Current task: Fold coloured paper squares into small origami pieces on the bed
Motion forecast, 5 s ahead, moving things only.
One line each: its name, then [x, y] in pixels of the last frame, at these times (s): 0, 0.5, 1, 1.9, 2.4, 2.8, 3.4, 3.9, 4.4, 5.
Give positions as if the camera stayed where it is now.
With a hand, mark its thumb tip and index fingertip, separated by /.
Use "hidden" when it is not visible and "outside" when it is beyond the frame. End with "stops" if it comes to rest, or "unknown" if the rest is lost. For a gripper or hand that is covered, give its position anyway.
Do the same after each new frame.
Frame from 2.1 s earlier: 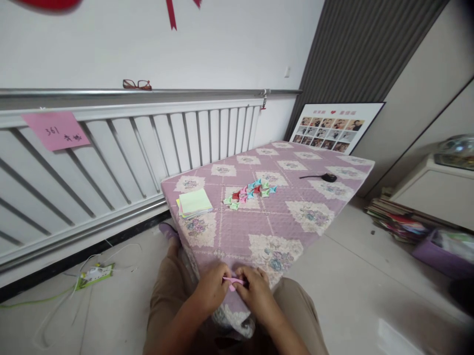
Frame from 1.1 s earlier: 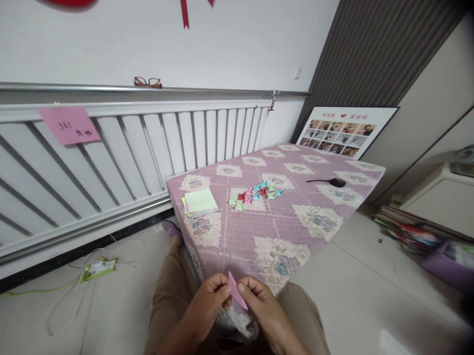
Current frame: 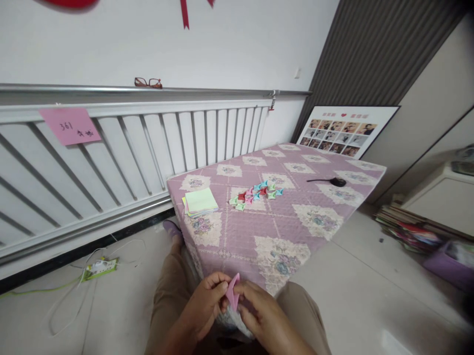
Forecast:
pink origami paper: [233, 292] [238, 292] [238, 289] [238, 289] [239, 290] [239, 292] [241, 287] [242, 288] [239, 294] [235, 292]
left hand: [232, 283]/[233, 286] [239, 296]/[239, 296] [239, 289]/[233, 287] [244, 294]/[244, 305] [243, 297]/[245, 310] [242, 297]/[242, 309] [240, 292]/[240, 302] [240, 293]/[238, 303] [234, 282]/[231, 291] [231, 283]/[231, 288]
right hand: [241, 304]/[232, 304] [239, 297]/[240, 307] [240, 286]/[243, 296] [241, 277]/[245, 287] [243, 277]/[247, 281] [242, 280]/[244, 294] [245, 275]/[247, 289] [247, 274]/[249, 288] [241, 278]/[242, 290] [236, 287]/[244, 299]

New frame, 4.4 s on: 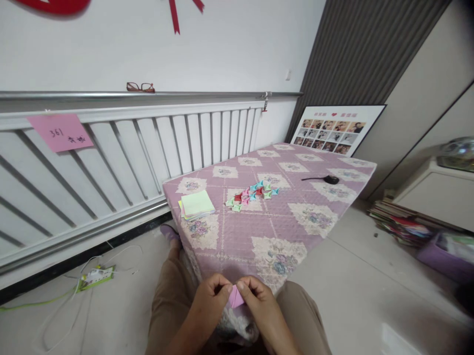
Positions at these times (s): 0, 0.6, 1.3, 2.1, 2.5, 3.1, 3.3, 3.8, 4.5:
pink origami paper: [236, 297] [232, 295] [238, 309] [268, 249] [273, 215] [276, 202] [278, 202] stops
left hand: [230, 285]/[228, 295] [228, 286]/[228, 291] [236, 292]/[234, 297] [271, 250]/[263, 256] [275, 218]/[272, 222] [282, 202]/[279, 206] stops
right hand: [237, 281]/[239, 293] [233, 290]/[241, 302] [237, 296]/[245, 308] [275, 241]/[275, 252] [277, 211]/[276, 214] [281, 200]/[280, 202] [282, 200]/[281, 202] [281, 201]/[278, 199] [283, 202]/[280, 202]

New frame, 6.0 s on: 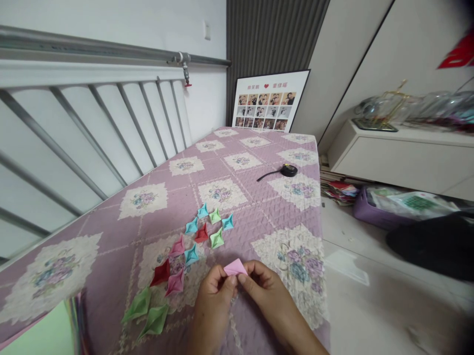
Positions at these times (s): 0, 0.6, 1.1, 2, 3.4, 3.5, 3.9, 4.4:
pink origami paper: [236, 268] [240, 276] [238, 274] [237, 273] [239, 284] [239, 285] [239, 281] [237, 279]
left hand: [235, 275]/[234, 283] [240, 282]/[242, 283] [239, 279]/[242, 281] [238, 278]/[237, 282] [234, 277]/[239, 284] [234, 276]/[238, 286] [237, 277]/[240, 276] [232, 276]/[233, 273]
right hand: [238, 271]/[240, 278] [245, 264]/[247, 273] [241, 276]/[237, 280] [243, 272]/[240, 284] [243, 278]/[243, 290] [242, 279]/[243, 291] [242, 276]/[243, 288] [244, 276]/[243, 285]

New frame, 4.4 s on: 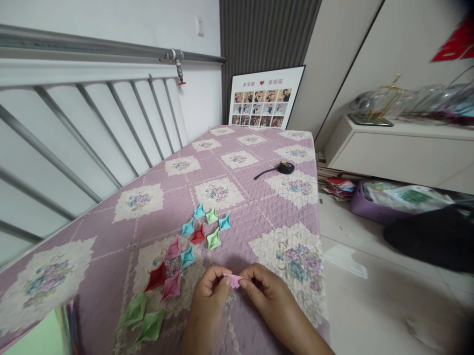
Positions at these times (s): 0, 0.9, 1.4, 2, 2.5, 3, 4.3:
left hand: [229, 278]/[230, 274] [228, 274]/[230, 273] [223, 271]/[225, 285] [234, 278]/[234, 286] [236, 280]/[239, 285] [229, 274]/[235, 282] [228, 275]/[235, 275]
right hand: [241, 277]/[240, 287] [240, 278]/[242, 291] [237, 281]/[240, 294] [236, 275]/[237, 277] [238, 273]/[242, 285] [236, 274]/[242, 289] [240, 273]/[239, 281]

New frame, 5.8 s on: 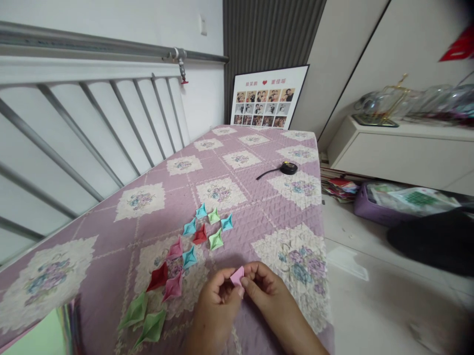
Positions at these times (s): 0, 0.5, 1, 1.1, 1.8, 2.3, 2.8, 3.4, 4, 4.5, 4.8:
pink origami paper: [238, 276] [238, 277] [237, 276] [237, 277] [240, 275] [239, 275] [238, 277] [246, 282] [248, 284] [248, 277] [247, 278]
left hand: [241, 283]/[241, 272] [242, 285]/[241, 272] [239, 283]/[235, 265] [240, 282]/[234, 265] [236, 281]/[229, 261] [233, 279]/[231, 263] [231, 284]/[235, 267] [236, 283]/[243, 282] [236, 282]/[242, 286] [230, 278]/[232, 279] [230, 278]/[231, 282]
right hand: [240, 274]/[240, 277] [240, 275]/[241, 279] [242, 277]/[243, 282] [242, 278]/[242, 282] [244, 278]/[242, 280] [243, 278]/[243, 281] [245, 273]/[246, 281] [250, 277]/[250, 285] [254, 280]/[255, 292] [260, 274]/[260, 282] [261, 274]/[261, 284]

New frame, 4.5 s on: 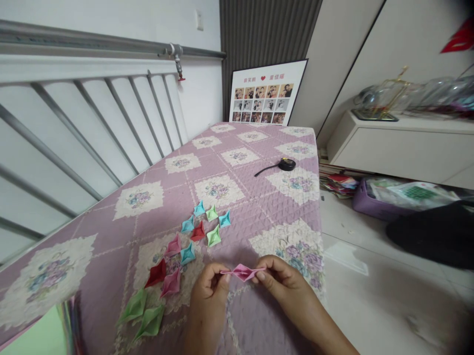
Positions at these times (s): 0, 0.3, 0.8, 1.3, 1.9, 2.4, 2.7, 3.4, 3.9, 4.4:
pink origami paper: [243, 272] [243, 273] [245, 278] [240, 280] [238, 279] [229, 275] [208, 280] [203, 270] [201, 274] [201, 274]
left hand: [227, 273]/[229, 275] [226, 274]/[228, 278] [233, 283]/[241, 281] [232, 287]/[237, 276] [229, 283]/[234, 285] [213, 281]/[218, 286] [197, 287]/[201, 288] [194, 278]/[195, 276] [190, 345]/[192, 334] outside
right hand: [256, 270]/[256, 277] [257, 269]/[258, 279] [261, 274]/[254, 274] [250, 276]/[243, 280] [247, 274]/[241, 278] [250, 266]/[243, 264] [247, 273]/[239, 270] [244, 283]/[235, 279] [232, 288]/[224, 285] [221, 302]/[216, 302]

